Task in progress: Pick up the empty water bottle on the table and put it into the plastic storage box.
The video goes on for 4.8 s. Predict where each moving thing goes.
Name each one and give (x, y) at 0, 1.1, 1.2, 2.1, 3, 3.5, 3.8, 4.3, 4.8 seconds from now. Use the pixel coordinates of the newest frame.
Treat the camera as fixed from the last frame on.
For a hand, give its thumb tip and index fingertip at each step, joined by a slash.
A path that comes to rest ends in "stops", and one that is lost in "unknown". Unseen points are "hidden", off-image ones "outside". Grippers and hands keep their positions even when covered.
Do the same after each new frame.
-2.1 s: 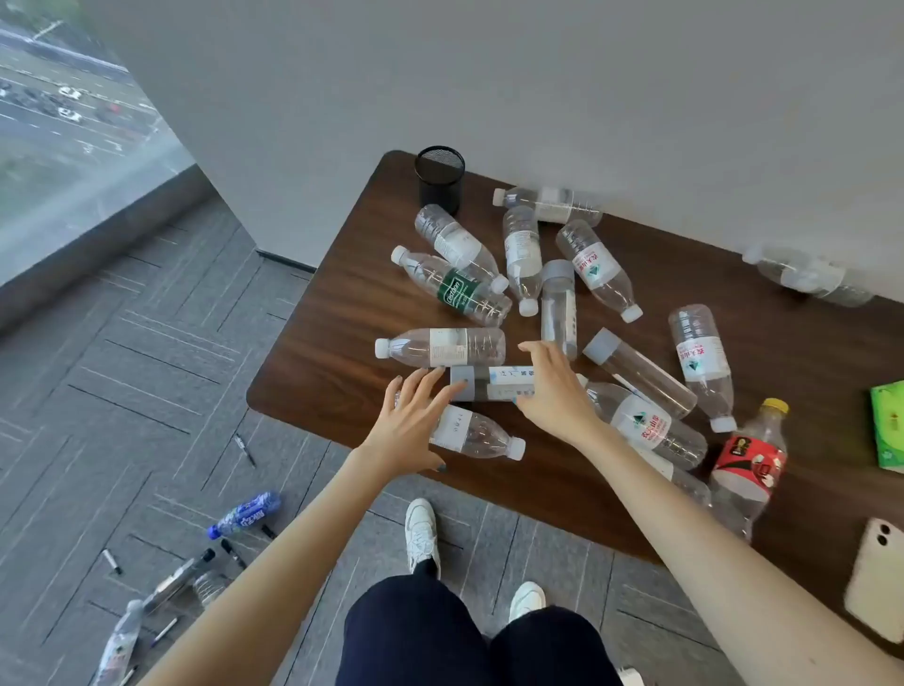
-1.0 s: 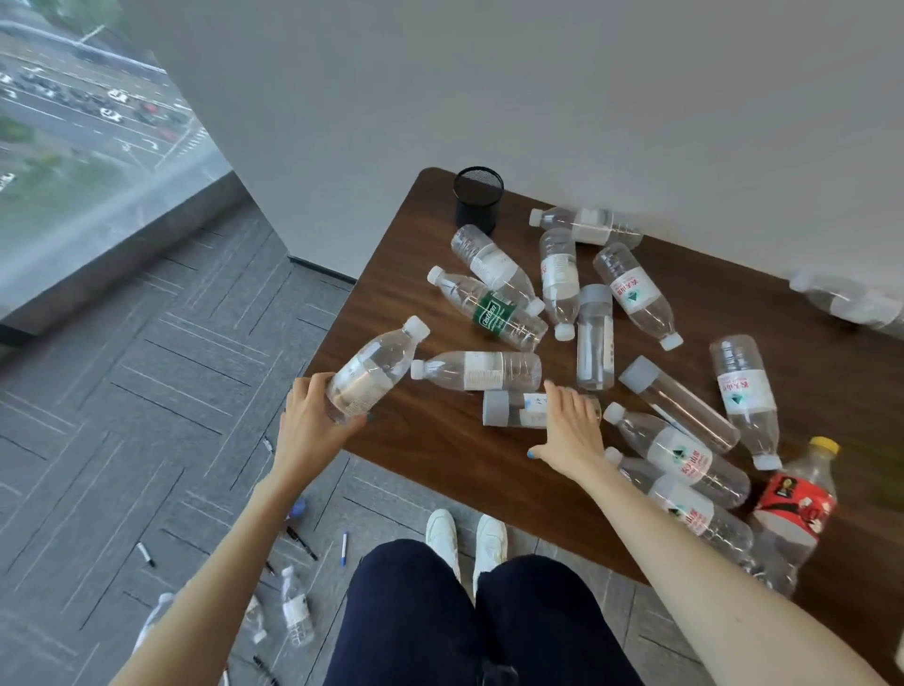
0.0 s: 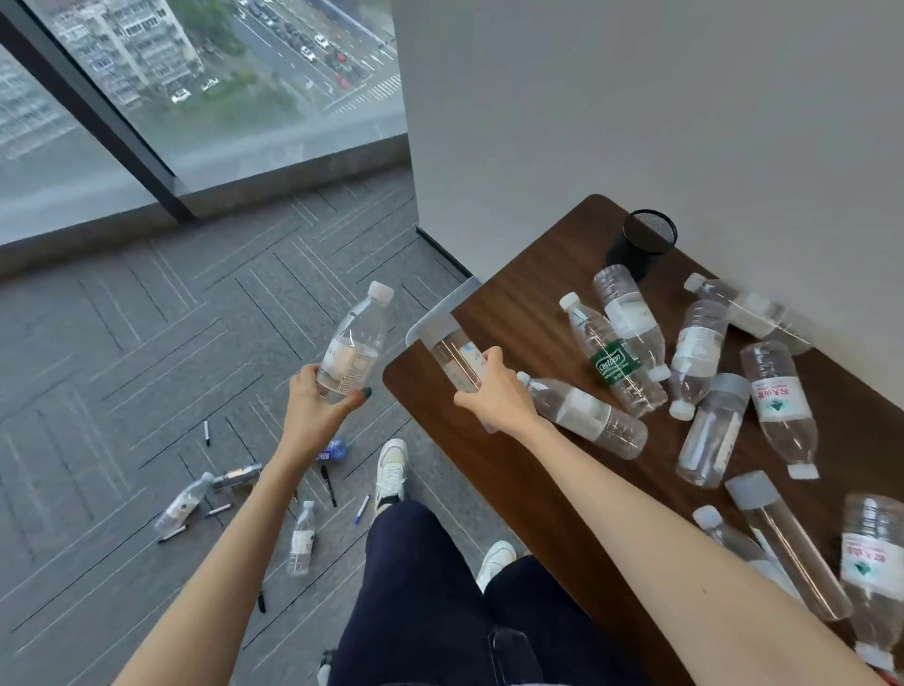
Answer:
clear bottle with white label: (353, 344) (420, 242) (420, 242) hidden hidden hidden hidden hidden hidden
cylindrical bottle with grey cap: (462, 365) (467, 248) (461, 249) (441, 238) hidden hidden hidden hidden hidden
clear bottle with white label: (583, 414) (583, 414) (583, 414) (583, 414) (583, 414) (631, 439) (702, 454) (683, 470) (611, 394)
clear bottle with green label: (614, 359) (614, 359) (614, 359) (614, 359) (614, 359) (614, 359) (614, 359) (569, 375) (525, 340)
left hand: (368, 392)/(335, 374) (410, 234)/(402, 218) (401, 234)/(400, 230) (433, 239)/(443, 244) (533, 338)/(540, 335) (555, 367)/(569, 367) (601, 394)/(648, 347) (556, 401)/(586, 370) (554, 353)/(533, 330)
right hand: (453, 394)/(481, 358) (453, 253)/(477, 268) (449, 252)/(474, 267) (499, 275)/(500, 268) (558, 439)/(588, 376) (610, 448)/(650, 424) (674, 467)/(724, 463) (656, 470)/(708, 474) (590, 391)/(629, 390)

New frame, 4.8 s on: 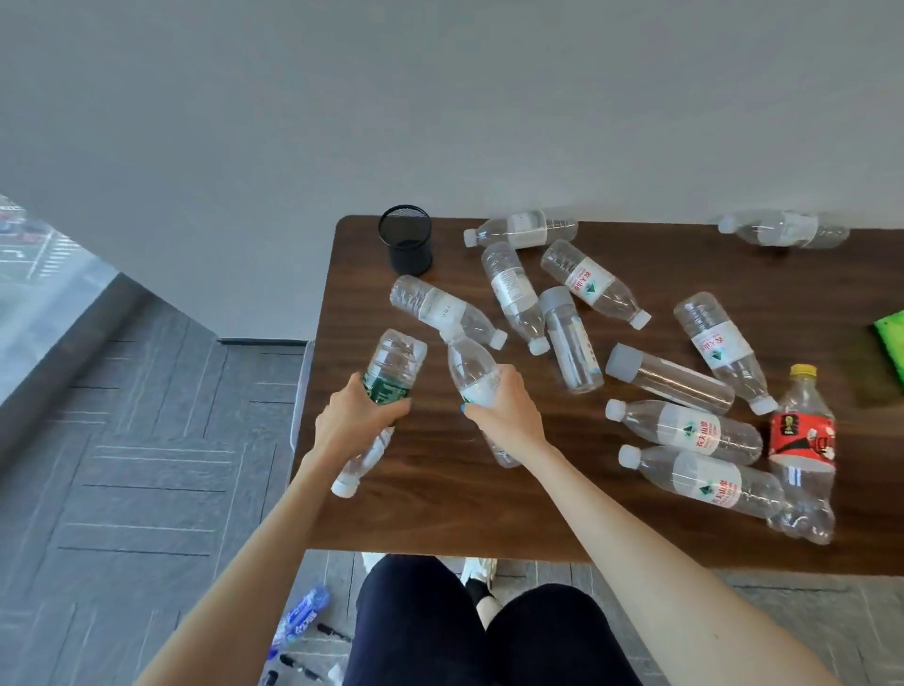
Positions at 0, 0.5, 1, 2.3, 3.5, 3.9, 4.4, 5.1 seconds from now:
clear bottle with white label: (480, 390) (322, 386) (289, 373) (213, 360) hidden hidden hidden hidden
clear bottle with green label: (379, 407) (237, 419) (238, 381) hidden hidden hidden hidden hidden
clear bottle with white label: (445, 311) (445, 311) (445, 311) (445, 311) (445, 311) (445, 311) (446, 349) (440, 311)
left hand: (410, 400)/(378, 393) (245, 389)/(216, 395) (221, 343)/(193, 352) (186, 371)/(201, 370) (397, 339)/(408, 334) (455, 345)/(462, 266) (454, 367)/(450, 334) (463, 309)/(437, 309)
right hand: (463, 404)/(490, 374) (297, 399)/(328, 370) (263, 380)/(299, 361) (267, 364)/(277, 352) (479, 354)/(467, 345) (553, 340)/(543, 331) (581, 343)/(577, 331) (550, 360)/(588, 320)

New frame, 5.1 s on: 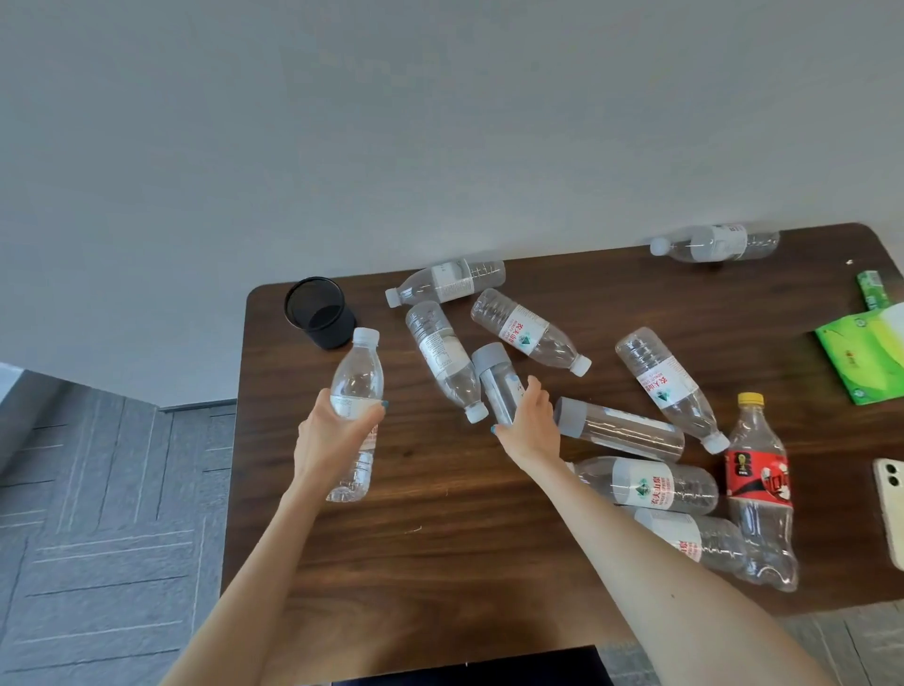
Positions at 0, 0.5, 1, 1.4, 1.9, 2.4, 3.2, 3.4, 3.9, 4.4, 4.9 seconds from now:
clear bottle with white label: (353, 416) (305, 443) (156, 505) (29, 558) (49, 487) (53, 478) (53, 478) hidden hidden hidden hidden
cylindrical bottle with grey cap: (504, 393) (481, 365) (313, 402) (229, 445) (224, 459) (211, 478) (188, 511) stops
left hand: (382, 404)/(356, 404) (337, 423)/(308, 423) (205, 468)/(181, 472) (106, 512)/(105, 525) (105, 458)/(78, 451) (88, 499)/(98, 494) (107, 498)/(122, 490) (145, 478)/(161, 469) (312, 446)/(325, 435) (462, 372)/(420, 325) (475, 369)/(450, 317)
right hand: (494, 427)/(528, 377) (463, 404)/(500, 363) (304, 450)/(328, 393) (214, 497)/(238, 440) (195, 506)/(225, 456) (169, 506)/(210, 473) (197, 478)/(194, 464) (234, 468)/(228, 457) (403, 443)/(393, 431) (530, 384)/(521, 368) (550, 353)/(552, 330)

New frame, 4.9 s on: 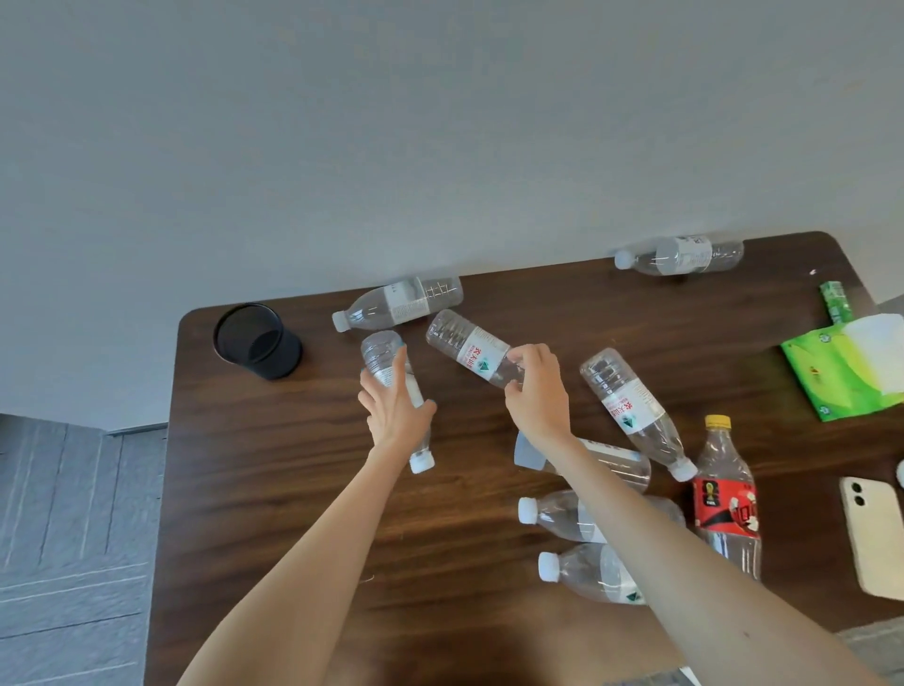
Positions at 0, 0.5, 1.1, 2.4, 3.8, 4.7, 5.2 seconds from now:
clear bottle with white label: (398, 396) (322, 430) (200, 533) (35, 540) hidden hidden hidden
clear bottle with red and white label: (484, 355) (486, 356) (376, 441) (150, 510) hidden hidden hidden
left hand: (430, 400)/(401, 344) (353, 433)/(321, 368) (240, 528)/(188, 463) (42, 544)/(2, 484) (45, 569)/(72, 551) (374, 530)/(393, 518) (481, 538)/(482, 504)
right hand: (509, 382)/(511, 357) (466, 378)/(509, 326) (372, 471)/(387, 422) (115, 558)/(164, 506) (144, 546)/(139, 536) (504, 505)/(491, 491) (628, 498)/(614, 480)

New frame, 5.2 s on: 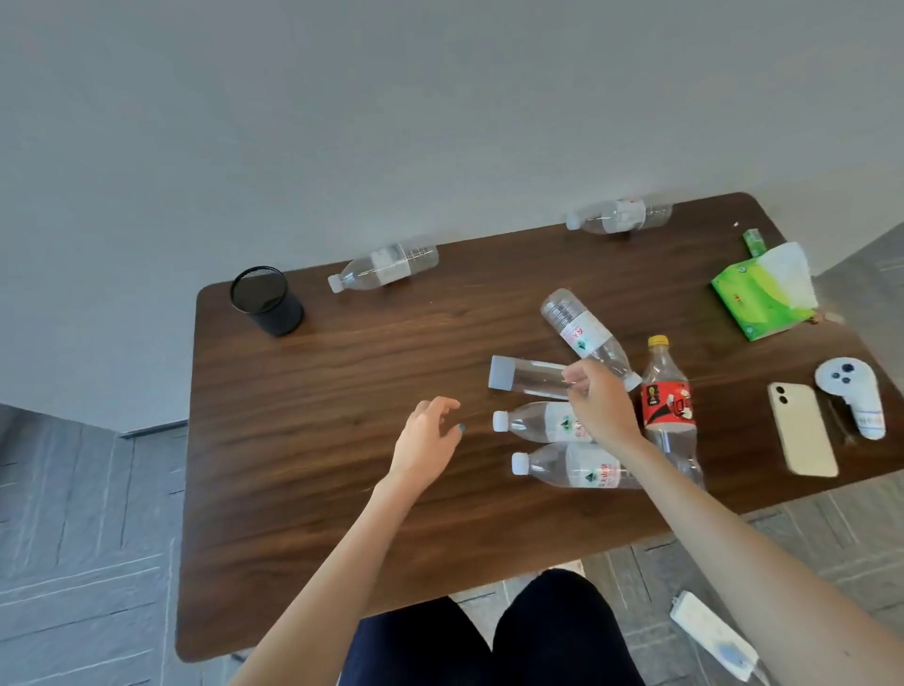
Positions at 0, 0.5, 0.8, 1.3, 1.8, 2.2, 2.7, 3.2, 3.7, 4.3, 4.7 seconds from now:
clear bottle with red and white label: (564, 421) (564, 421) (561, 421) (570, 387) (659, 393) (645, 402) (532, 438) (355, 504) (208, 510) (176, 465) (168, 462)
clear bottle with red and white label: (588, 465) (588, 465) (588, 465) (588, 465) (588, 465) (555, 465) (449, 522) (240, 611) (73, 613) (69, 531) (63, 481)
left hand: (456, 428)/(457, 405) (545, 457)/(490, 439) (537, 495)/(479, 484) (570, 497)/(523, 452) (603, 498)/(609, 432) (591, 474)/(574, 435) (487, 507)/(444, 483) (279, 592)/(217, 577) (101, 583)/(46, 593) (67, 496)/(49, 517) (53, 468)/(20, 459)
right hand: (574, 388)/(563, 375) (596, 430)/(585, 402) (578, 436)/(566, 404) (586, 410)/(583, 367) (670, 417)/(680, 376) (656, 426)/(664, 383) (539, 464)/(545, 417) (346, 539)/(356, 486) (183, 540)/(200, 489) (138, 484)/(172, 445) (123, 480)/(161, 444)

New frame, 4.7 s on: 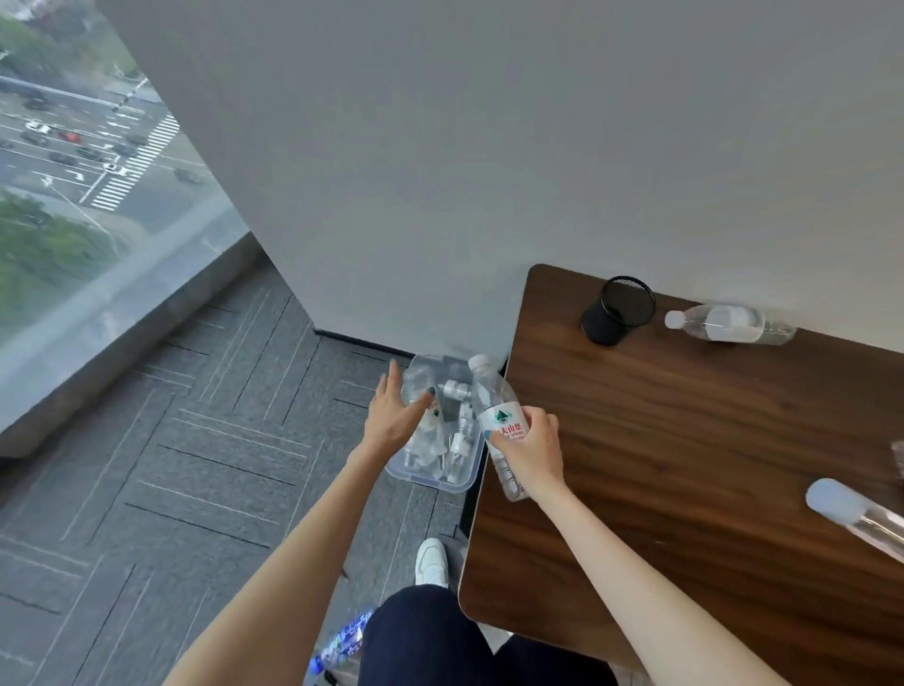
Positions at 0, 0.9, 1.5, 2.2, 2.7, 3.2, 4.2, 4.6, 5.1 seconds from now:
cylindrical bottle with grey cap: (866, 518) (866, 518) (866, 518) (866, 518) (862, 527) (843, 459) (841, 416) (835, 442) (717, 510)
clear bottle with white label: (732, 324) (732, 324) (732, 324) (732, 324) (732, 324) (732, 324) (729, 361) (739, 412) (618, 540)
left hand: (435, 389)/(392, 362) (387, 430)/(397, 424) (513, 425)/(527, 423) (787, 525)/(793, 520) (799, 541)/(808, 536) (797, 466)/(804, 462) (745, 379)/(741, 343) (765, 435)/(735, 400) (661, 539)/(611, 508)
right hand: (489, 430)/(517, 410) (465, 410)/(472, 396) (587, 434)/(581, 419) (879, 525)/(880, 500) (856, 563)/(881, 498) (848, 480)/(872, 460) (838, 415)/(858, 411) (833, 448)/(852, 437) (719, 534)/(731, 504)

